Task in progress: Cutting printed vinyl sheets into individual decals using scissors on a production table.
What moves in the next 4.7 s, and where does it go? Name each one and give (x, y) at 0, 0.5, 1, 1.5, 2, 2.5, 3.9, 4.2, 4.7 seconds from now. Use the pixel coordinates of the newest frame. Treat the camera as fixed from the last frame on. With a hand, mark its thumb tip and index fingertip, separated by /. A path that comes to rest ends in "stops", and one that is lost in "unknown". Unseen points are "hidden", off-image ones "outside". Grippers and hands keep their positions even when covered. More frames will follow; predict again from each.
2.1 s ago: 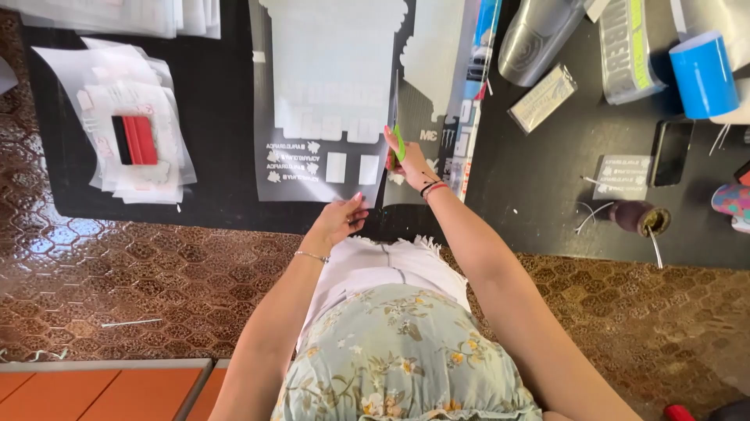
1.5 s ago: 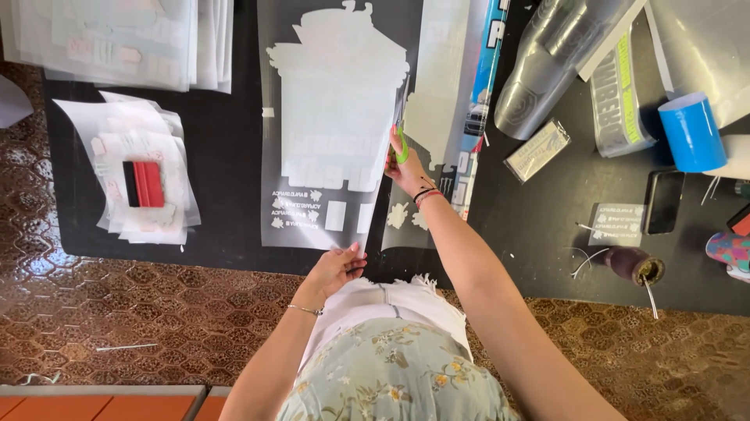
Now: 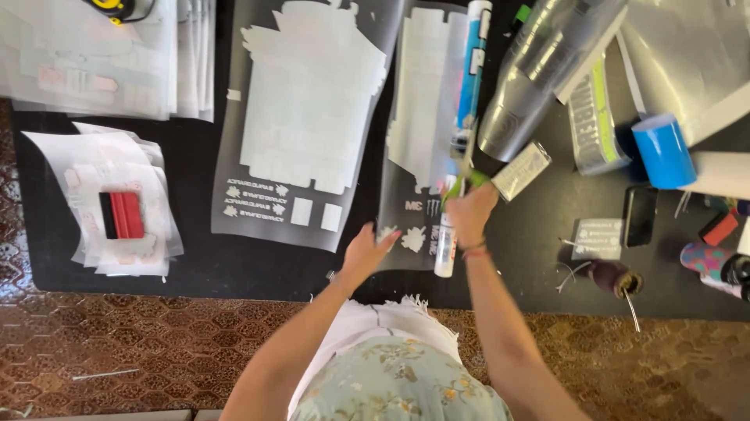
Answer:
green-handled scissors: (464, 173) (447, 212) (472, 270) (421, 304) (410, 291) (410, 291) (438, 173) (442, 164) (449, 133)
roll of printed vinyl: (462, 134) (460, 170) (495, 208) (503, 226) stops
vinyl decal sheet with 3M logos: (420, 129) (379, 148) (362, 162) (360, 162) (358, 155) (362, 167) (375, 146) (377, 140) (377, 134)
left hand: (399, 234)/(372, 226) (323, 219)/(324, 221) (319, 200)/(307, 207) (303, 237)/(308, 235) (294, 231)/(296, 229) (356, 257)/(372, 260) (376, 254)/(376, 265) (376, 255)/(378, 265) (377, 259)/(377, 271)
right hand: (434, 183)/(469, 184) (436, 222)/(455, 218) (455, 268)/(456, 280) (418, 304)/(414, 327) (407, 291)/(397, 313) (398, 293)/(401, 317) (434, 174)/(424, 196) (436, 161)/(424, 190) (441, 131)/(444, 162)

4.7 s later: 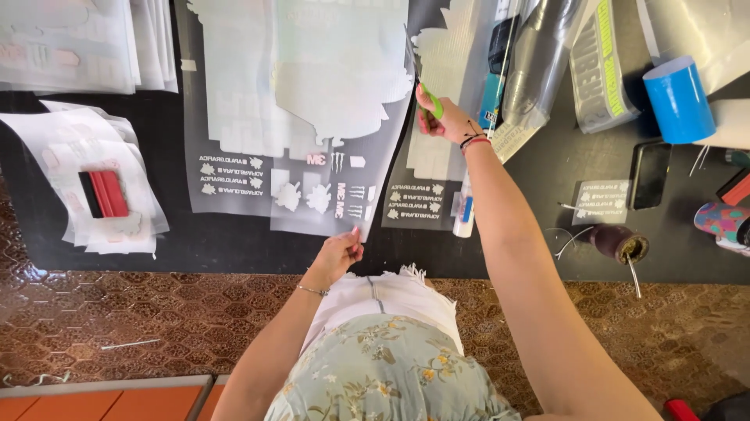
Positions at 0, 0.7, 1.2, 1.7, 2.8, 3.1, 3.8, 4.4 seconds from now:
green-handled scissors: (423, 89) outside (452, 50) (435, 242) (433, 171) (455, 157) (411, 284) (395, 259)
roll of printed vinyl: (487, 111) (487, 111) (487, 111) (487, 111) (445, 137) (461, 141) (473, 180) (473, 180)
vinyl decal sheet with 3M logos: (340, 94) (338, 68) (308, 86) (277, 75) (239, 95) stops
vinyl decal sheet with lettering and two rectangles: (448, 82) (448, 82) (448, 82) (448, 82) (373, 144) (358, 150) (359, 152) (350, 164)
left hand: (358, 228)/(359, 241) (352, 231)/(351, 251) (301, 225)/(303, 233) (214, 187)/(219, 184) (296, 198)/(293, 203) (293, 199)/(290, 204) (330, 213)/(330, 213) (373, 222)/(373, 222)
right hand: (414, 87)/(421, 123) outside/(405, 28) (439, 52)/(424, 98) (418, 248)/(422, 268) (423, 193)/(439, 187) (448, 176)/(463, 171) (404, 285)/(401, 309) (387, 260)/(384, 281)

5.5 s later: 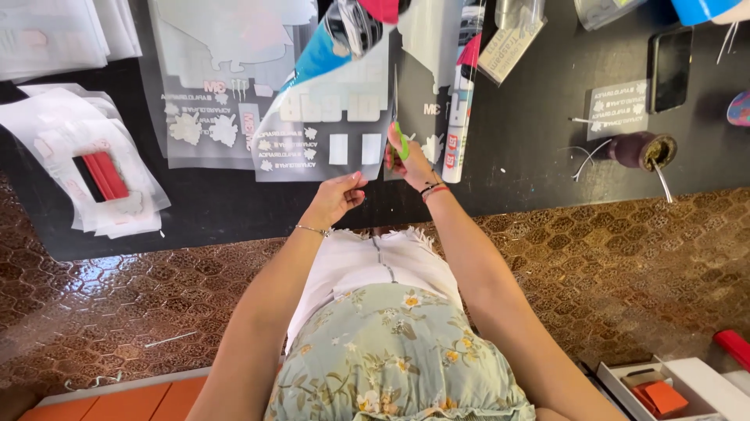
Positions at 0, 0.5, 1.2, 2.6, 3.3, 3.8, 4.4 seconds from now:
green-handled scissors: (397, 126) (397, 74) (392, 34) outside (377, 76) (301, 7) (476, 135)
roll of printed vinyl: (462, 88) (462, 88) (462, 88) (462, 88) (462, 88) (462, 88) (478, 17)
vinyl decal sheet with lettering and two rectangles: (328, 88) (330, 73) (321, 49) (328, 46) (316, 50) (229, 28) (210, 77)
left hand: (359, 174)/(362, 175) (359, 182)/(362, 183) (360, 180)/(363, 183) (346, 194)/(355, 186) (291, 176)/(293, 175) (242, 160)/(243, 153) (383, 139)/(366, 149)
right hand: (390, 126)/(386, 154) (385, 74)/(389, 107) (382, 15)/(375, 56) outside (363, 98)/(371, 93) (286, 27)/(295, 18) (443, 148)/(471, 144)

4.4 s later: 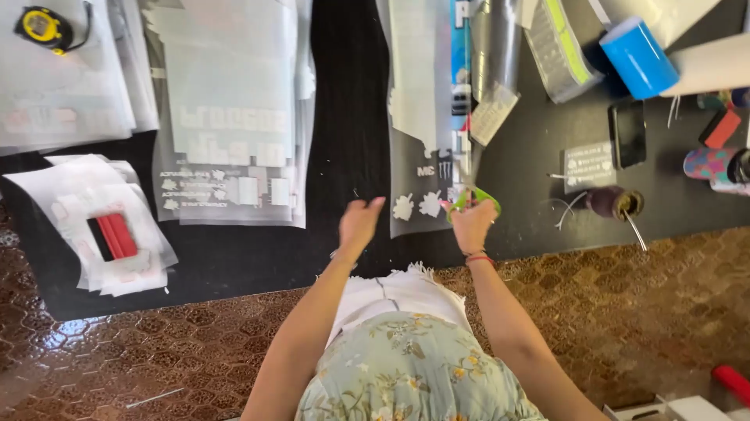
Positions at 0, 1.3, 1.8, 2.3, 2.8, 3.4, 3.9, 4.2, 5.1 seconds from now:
green-handled scissors: (466, 194) (456, 243) (392, 279) (373, 257) (371, 254) (376, 209) (383, 158) (384, 137) (362, 83)
roll of printed vinyl: (463, 99) (459, 180) stops
vinyl decal sheet with 3M logos: (420, 105) (332, 155) (349, 173) (332, 172) (331, 172) (334, 180) (324, 157) (322, 143) (303, 125)
left hand: (383, 198)/(366, 206) (279, 241)/(279, 239) (354, 226)/(343, 215) (331, 209)/(343, 209) (334, 219)/(335, 211) (334, 232)/(336, 226) (329, 243)/(328, 234) (332, 244)/(331, 237) (329, 248)/(335, 247)
right hand: (437, 206)/(462, 202) (440, 246)/(441, 258) (387, 281)/(389, 303) (365, 258)/(363, 278) (361, 253)/(364, 275) (371, 206)/(364, 229) (375, 155)/(374, 179) (374, 135)/(377, 161) (352, 74)/(359, 108)

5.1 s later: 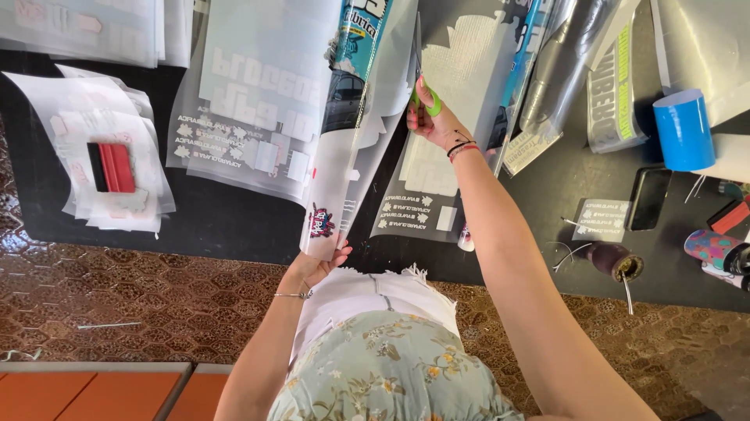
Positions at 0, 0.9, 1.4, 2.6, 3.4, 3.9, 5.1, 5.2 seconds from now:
green-handled scissors: (422, 84) (536, 31) (466, 219) (472, 207) (501, 146) (487, 237) (407, 244) (405, 247)
roll of printed vinyl: (506, 111) (506, 111) (506, 111) (503, 166) (550, 240) stops
vinyl decal sheet with 3M logos: (357, 117) (343, 96) (264, 97) (250, 91) stops
vinyl decal sheet with lettering and two rectangles: (457, 99) (457, 99) (457, 99) (419, 120) (372, 105) (370, 117) (376, 140) (374, 139)
small flat plastic packet: (531, 146) (531, 146) (531, 146) (531, 146) (549, 141) (606, 219) stops
left hand: (335, 236)/(341, 237) (285, 209)/(295, 219) (180, 203)/(179, 210) (360, 195)/(359, 195) (303, 195)/(297, 194) (289, 194)/(288, 193) (344, 194)/(355, 199) (349, 194)/(358, 196)
right hand: (416, 72)/(410, 108) (537, 19)/(517, 28) (455, 216)/(446, 237) (455, 219)/(476, 214) (501, 157)/(518, 146) (488, 241)/(482, 248) (407, 241)/(391, 264) (397, 244)/(390, 268)

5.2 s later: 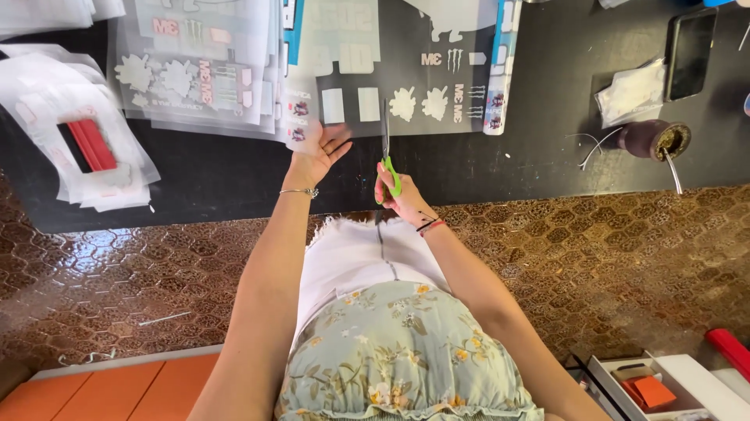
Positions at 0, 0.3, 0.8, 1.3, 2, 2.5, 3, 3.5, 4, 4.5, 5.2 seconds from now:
green-handled scissors: (388, 161) (388, 143) (393, 122) (391, 70) outside outside outside (488, 94) (453, 93) (448, 107) (443, 116)
vinyl decal sheet with lettering and two rectangles: (337, 56) (332, 51) (332, 48) (319, 46) (306, 12) outside (326, 5) outside (152, 8) (165, 25) (196, 3)
left hand: (320, 121)/(331, 122) (335, 129)/(340, 125) (338, 138)/(343, 134) (340, 150)/(344, 149) (338, 157)/(341, 155) (341, 165)/(347, 161) (342, 171)/(339, 166) (250, 126)/(253, 101) (165, 92)/(163, 84) (204, 147)/(190, 147) (180, 132)/(173, 137)
right hand: (378, 159)/(377, 189) (378, 144)/(376, 178) (385, 117)/(381, 147) (382, 73)/(387, 105) outside/(369, 29) outside outside (466, 95)/(469, 100) (433, 107)/(441, 116) (432, 121)/(441, 133) (423, 127)/(433, 138)

